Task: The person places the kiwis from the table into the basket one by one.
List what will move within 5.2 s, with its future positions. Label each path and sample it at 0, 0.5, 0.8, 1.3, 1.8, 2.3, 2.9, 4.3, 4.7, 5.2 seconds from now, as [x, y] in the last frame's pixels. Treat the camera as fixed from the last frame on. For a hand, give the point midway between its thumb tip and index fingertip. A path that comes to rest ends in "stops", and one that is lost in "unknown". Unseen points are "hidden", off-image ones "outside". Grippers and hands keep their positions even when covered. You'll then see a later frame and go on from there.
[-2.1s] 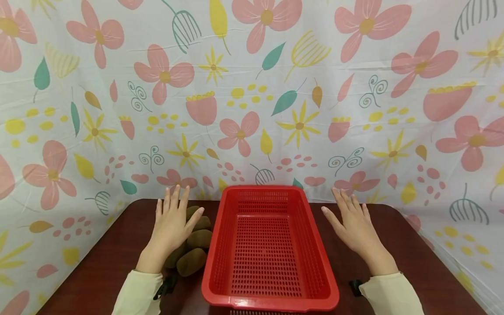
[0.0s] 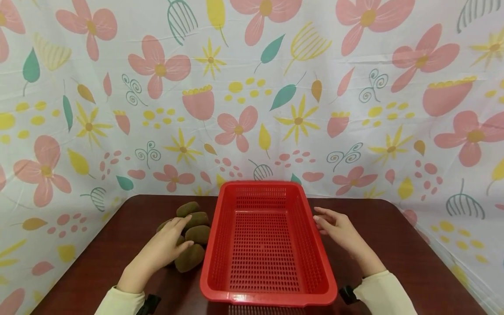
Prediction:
brown kiwi: [190, 257] [190, 257] [190, 257] [191, 258] [191, 259] [191, 260] [189, 253] [199, 219] [219, 212] [247, 214]
left hand: [200, 229] [201, 244] [201, 248] [203, 255] [203, 257] [204, 258] [201, 250] [211, 217] [230, 215] [260, 213]

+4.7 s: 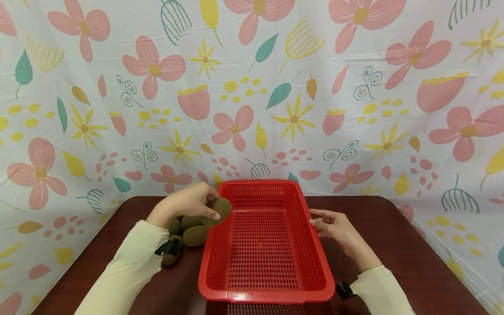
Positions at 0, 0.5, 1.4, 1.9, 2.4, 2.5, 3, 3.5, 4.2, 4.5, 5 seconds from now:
brown kiwi: [217, 212] [244, 213] [275, 247] [282, 263] stops
left hand: [227, 215] [257, 212] [288, 245] [294, 264] [298, 264] [298, 264] [296, 263] [293, 258] [279, 233] [263, 216] [223, 204]

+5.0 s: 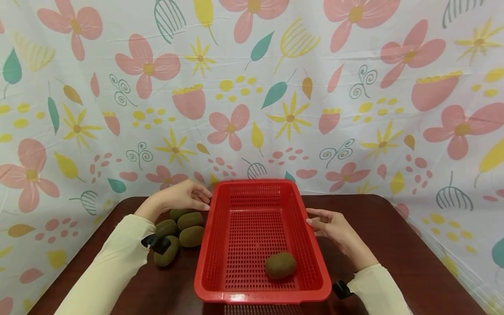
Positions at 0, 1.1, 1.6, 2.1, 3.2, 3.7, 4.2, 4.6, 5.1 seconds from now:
brown kiwi: [166, 252] [166, 252] [167, 250] [168, 251] [169, 239] [174, 222] [198, 209] [225, 202] [249, 206]
left hand: [218, 204] [174, 240] [174, 246] [177, 247] [179, 235] [183, 216] [209, 201] [237, 200] [261, 204]

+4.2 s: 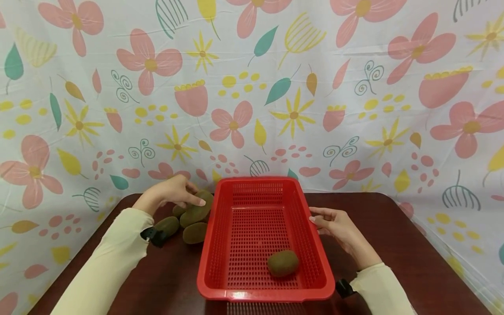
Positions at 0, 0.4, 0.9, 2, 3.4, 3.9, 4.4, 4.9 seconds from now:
brown kiwi: [199, 207] [227, 200] [251, 204] [273, 233] stops
left hand: [211, 199] [239, 198] [263, 202] [284, 230] [287, 229] [282, 221] [266, 198] [226, 196]

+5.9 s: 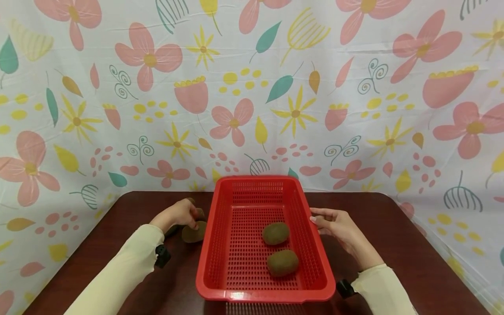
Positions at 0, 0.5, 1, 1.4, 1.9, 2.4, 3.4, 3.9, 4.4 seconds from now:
brown kiwi: [194, 232] [194, 234] [194, 236] [194, 236] [192, 226] [188, 209] [223, 188] [246, 185] [261, 194]
left hand: [206, 225] [206, 233] [207, 235] [206, 234] [203, 222] [199, 206] [234, 187] [256, 184] [271, 193]

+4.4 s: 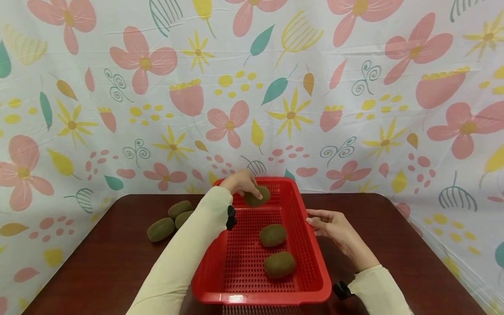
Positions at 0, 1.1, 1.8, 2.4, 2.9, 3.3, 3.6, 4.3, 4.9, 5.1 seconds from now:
brown kiwi: [257, 196] [267, 212] [265, 208] stops
left hand: [268, 194] [277, 206] [273, 199] [258, 184] [223, 182] [192, 196] [177, 210] [171, 224] stops

